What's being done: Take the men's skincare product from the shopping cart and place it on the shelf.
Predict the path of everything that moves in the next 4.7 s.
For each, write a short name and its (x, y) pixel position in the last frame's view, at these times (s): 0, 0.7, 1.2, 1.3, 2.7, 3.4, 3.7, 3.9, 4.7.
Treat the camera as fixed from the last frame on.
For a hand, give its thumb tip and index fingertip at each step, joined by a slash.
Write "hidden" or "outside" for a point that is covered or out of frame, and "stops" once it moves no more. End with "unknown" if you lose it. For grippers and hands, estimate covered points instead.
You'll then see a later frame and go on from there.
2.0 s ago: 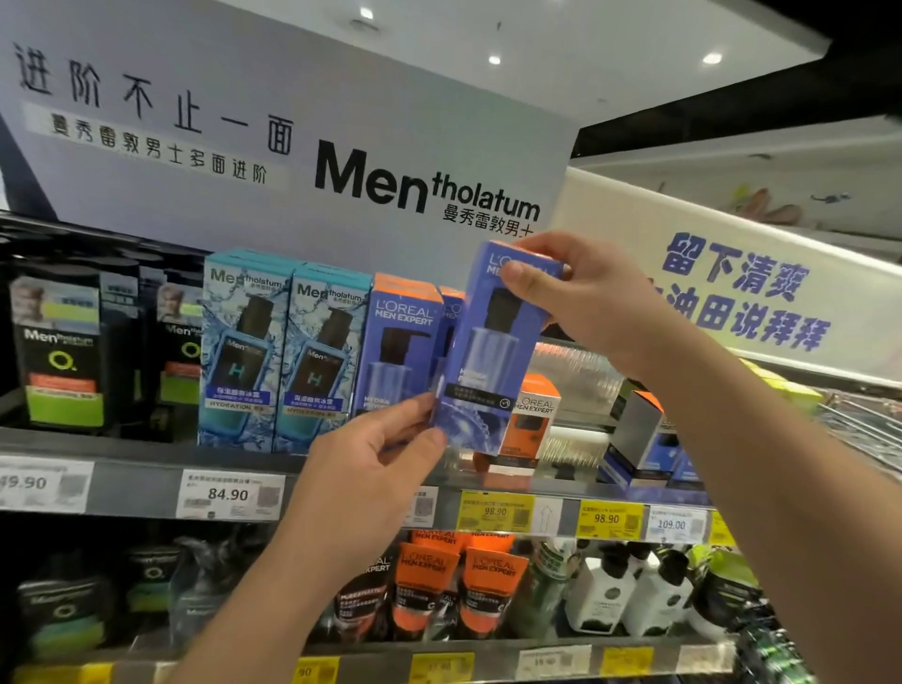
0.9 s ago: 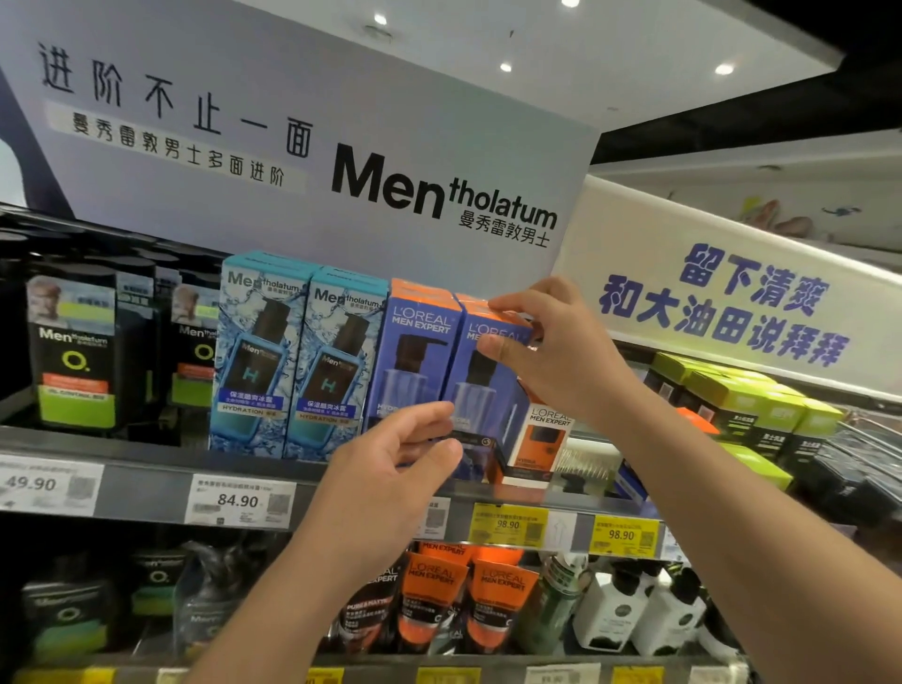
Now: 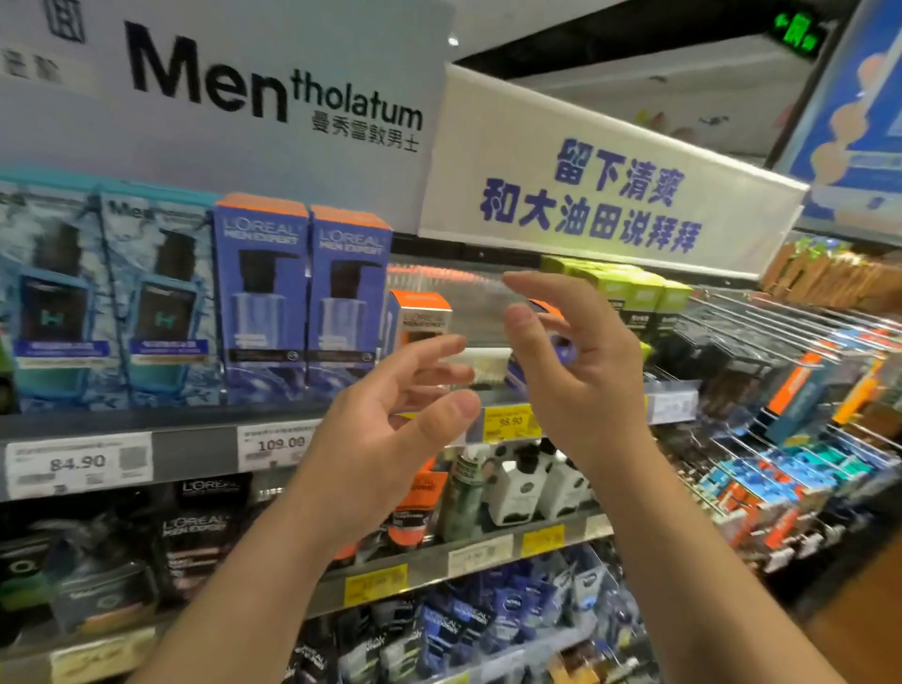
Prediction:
left hand: (469, 398)/(469, 335) (901, 682)/(857, 584) outside outside outside outside outside outside outside
right hand: (521, 299)/(510, 272) outside outside outside outside outside outside outside outside

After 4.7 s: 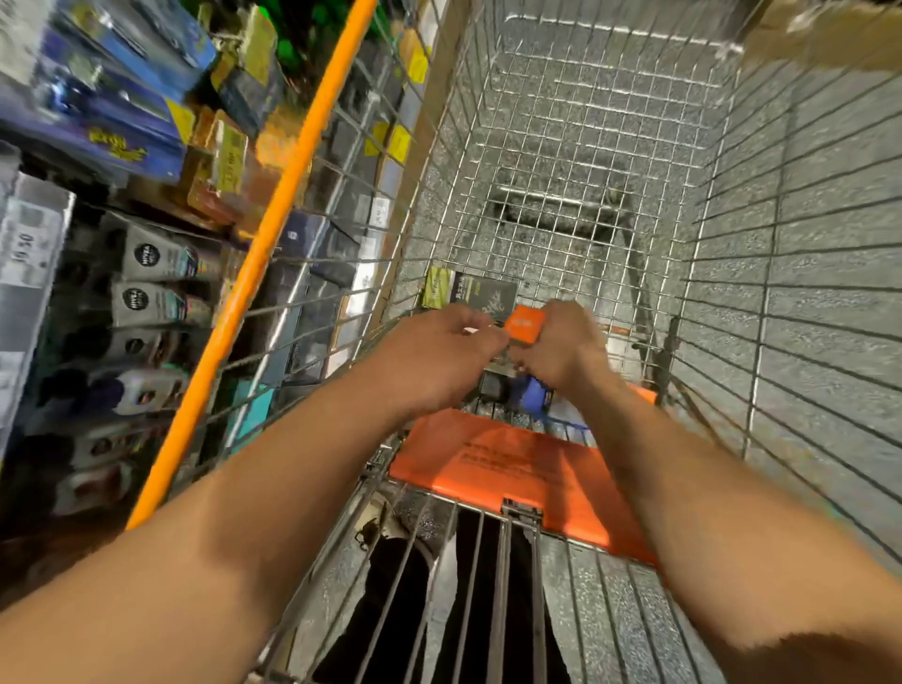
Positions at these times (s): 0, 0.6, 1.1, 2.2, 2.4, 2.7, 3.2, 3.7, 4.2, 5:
small orange and silver L'Oreal box: (526, 326) (395, 148) hidden hidden hidden hidden hidden hidden hidden hidden
left hand: (506, 321)/(499, 320) (288, 221)/(291, 188) unknown
right hand: (507, 350)/(535, 345) (396, 82)/(487, 60) unknown

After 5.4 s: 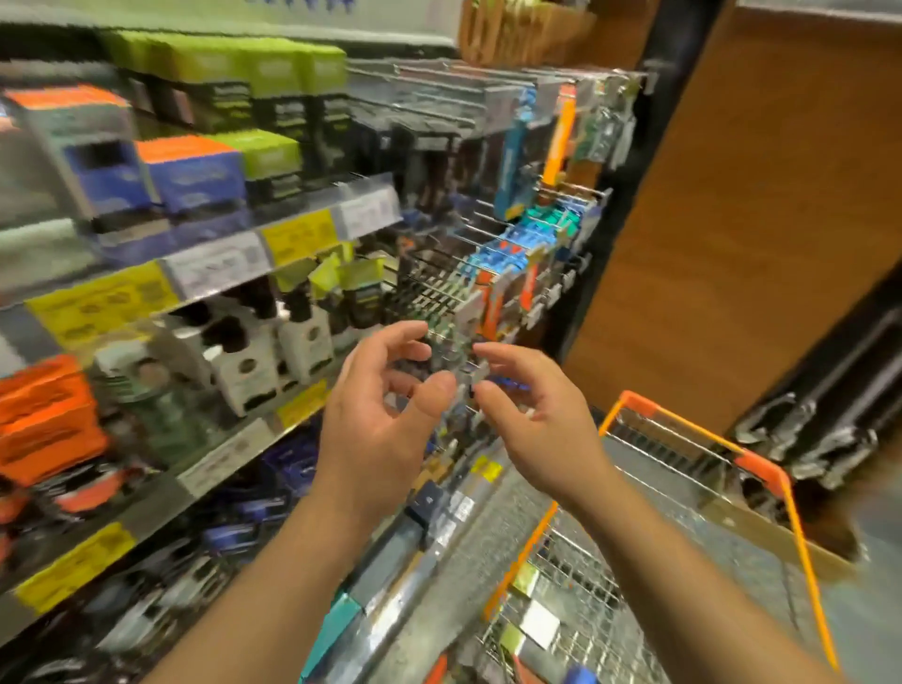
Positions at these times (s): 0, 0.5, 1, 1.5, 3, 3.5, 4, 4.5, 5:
small blue and silver L'Oreal box: (581, 676) (581, 676) (581, 676) outside (624, 581) (642, 494) (584, 432) (466, 352) (261, 293)
left hand: (441, 376)/(428, 326) (649, 487)/(624, 449) (664, 551)/(639, 531) (656, 590)/(640, 588) (634, 546)/(618, 548) (619, 489)/(629, 472) (557, 428)/(575, 429) (469, 388)/(465, 371) (283, 350)/(190, 269)
right hand: (477, 378)/(469, 340) (667, 521)/(671, 500) (644, 613)/(645, 608) outside (609, 584)/(626, 578) (633, 483)/(653, 473) (590, 410)/(598, 407) (504, 270)/(451, 295) (256, 186)/(241, 186)

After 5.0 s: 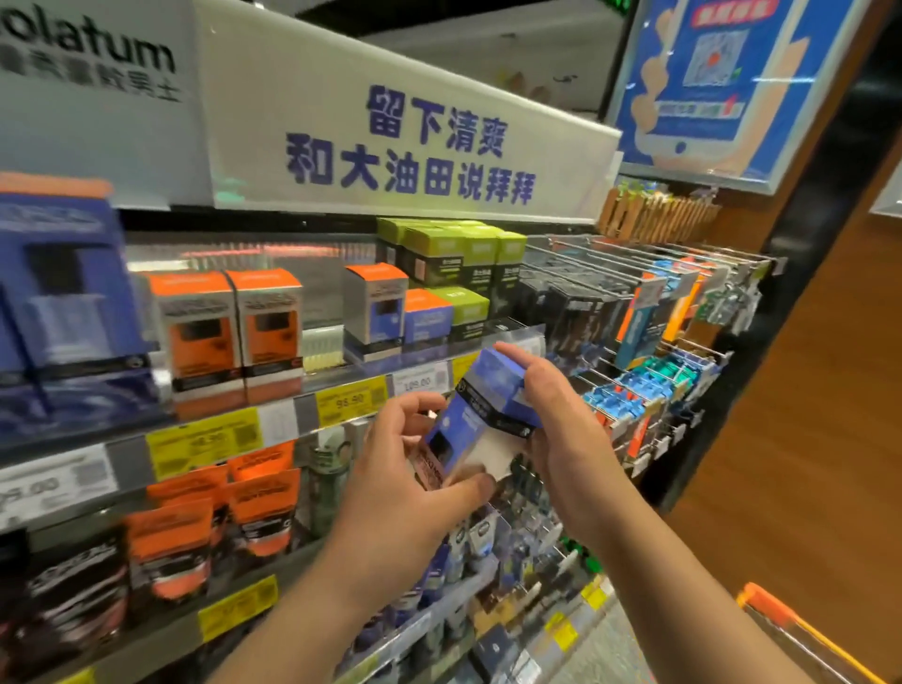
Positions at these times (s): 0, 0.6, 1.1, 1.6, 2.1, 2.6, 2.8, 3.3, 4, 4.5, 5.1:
small blue and silver L'Oreal box: (478, 423) (390, 407) (331, 257) (308, 221) (300, 282) (307, 299) (303, 297) (307, 309) (309, 312) (309, 310) (301, 307)
left hand: (498, 475)/(455, 405) (392, 436)/(389, 349) (299, 265)/(291, 165) (276, 310)/(274, 239) (273, 313)/(271, 243) (274, 314)/(273, 249) (271, 316)/(271, 248) (275, 315)/(269, 244) (280, 314)/(273, 242) (282, 316)/(273, 243) (297, 291)/(284, 228)
right hand: (521, 364)/(489, 350) (437, 413)/(429, 394) (364, 314)/(342, 226) (341, 244)/(318, 184) (330, 291)/(303, 234) (328, 296)/(307, 255) (327, 295)/(304, 250) (346, 309)/(307, 264) (366, 309)/(307, 252) (350, 301)/(318, 264) (330, 298)/(310, 251)

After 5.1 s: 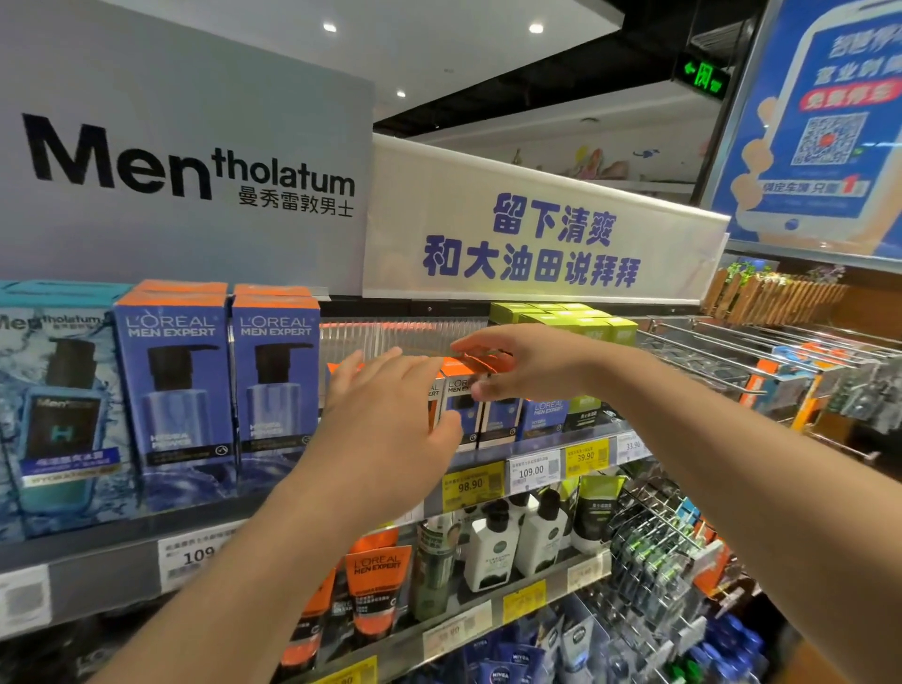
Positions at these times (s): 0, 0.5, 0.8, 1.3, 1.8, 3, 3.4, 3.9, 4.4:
left hand: (460, 390)/(446, 331) (550, 433)/(526, 337) (702, 549)/(676, 440) outside outside outside outside outside outside
right hand: (470, 388)/(451, 342) (526, 368)/(514, 331) (669, 476)/(654, 433) outside unknown

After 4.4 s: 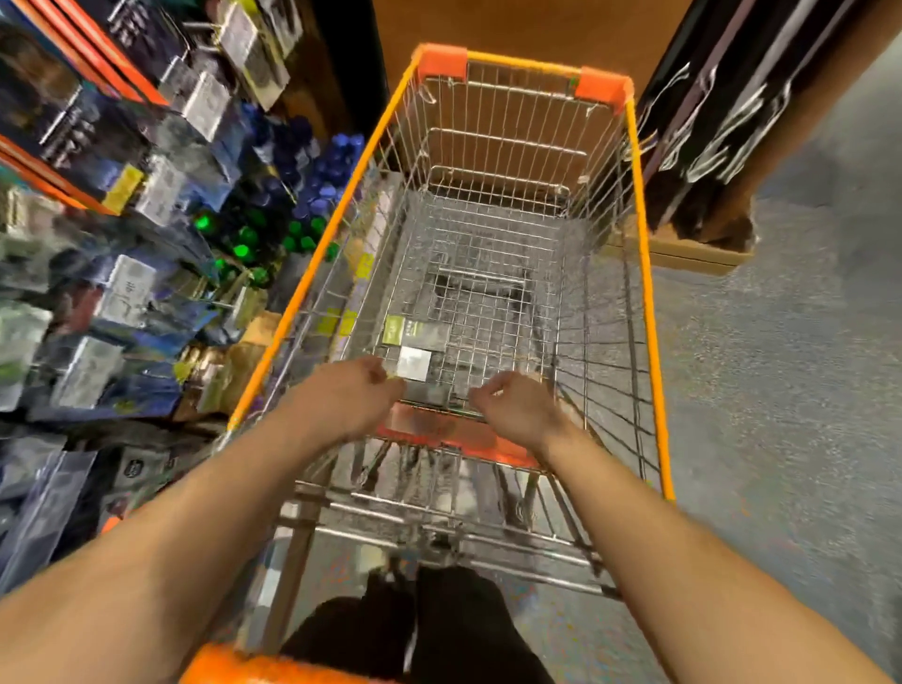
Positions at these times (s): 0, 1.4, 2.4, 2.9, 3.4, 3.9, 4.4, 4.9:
blue cube box with orange lid: (525, 401) (525, 401) (512, 393) (485, 356) (264, 237) hidden hidden hidden
small white box: (413, 362) (402, 361) (437, 371) (437, 371) (437, 371) hidden hidden hidden
left hand: (403, 378)/(385, 383) (403, 374)/(391, 390) (427, 379)/(415, 391) (419, 371)/(407, 375) (188, 239)/(190, 200) unknown
right hand: (476, 389)/(486, 416) (394, 353)/(440, 347) (501, 400)/(520, 387) (465, 368)/(491, 348) (260, 257)/(274, 168) unknown

